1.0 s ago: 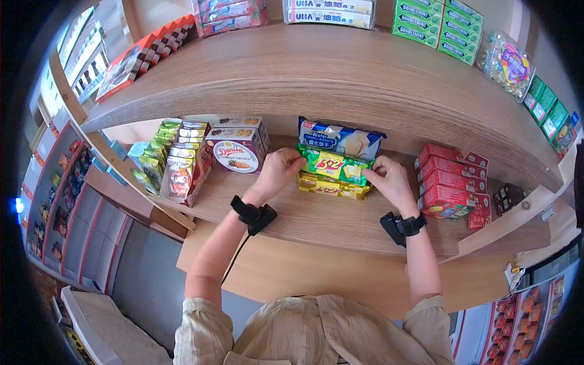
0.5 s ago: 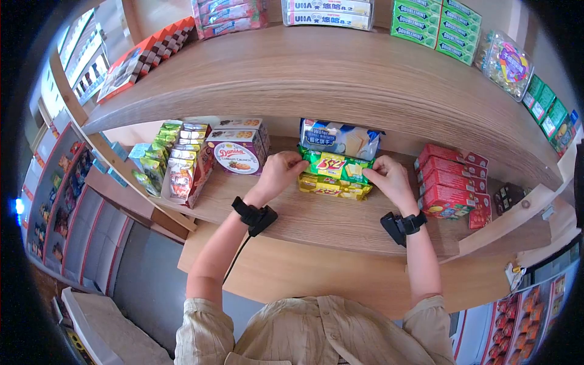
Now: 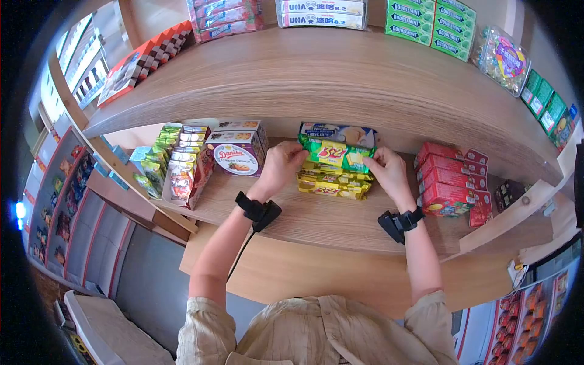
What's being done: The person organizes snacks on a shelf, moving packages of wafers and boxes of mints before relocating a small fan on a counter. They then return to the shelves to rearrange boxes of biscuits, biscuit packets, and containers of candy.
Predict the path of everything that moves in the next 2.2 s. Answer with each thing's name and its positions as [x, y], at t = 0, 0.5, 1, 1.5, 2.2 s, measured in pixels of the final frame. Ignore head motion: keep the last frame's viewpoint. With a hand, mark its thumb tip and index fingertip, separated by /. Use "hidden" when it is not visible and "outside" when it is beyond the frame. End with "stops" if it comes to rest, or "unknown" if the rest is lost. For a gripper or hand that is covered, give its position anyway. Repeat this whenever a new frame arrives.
green 3+2 biscuit packet: [336, 154] [335, 157] [343, 151] [392, 150] [386, 143]
yellow 3+2 biscuit packet: [335, 172] [335, 172] [335, 172] [348, 165] [357, 164]
left hand: [307, 154]/[301, 152] [304, 156]/[298, 147] [313, 139]/[309, 130] [322, 172]/[309, 153] [314, 163]/[314, 150]
right hand: [364, 160]/[374, 162] [366, 156]/[374, 149] [370, 154]/[374, 137] [403, 142]/[401, 138] [401, 145]/[396, 141]

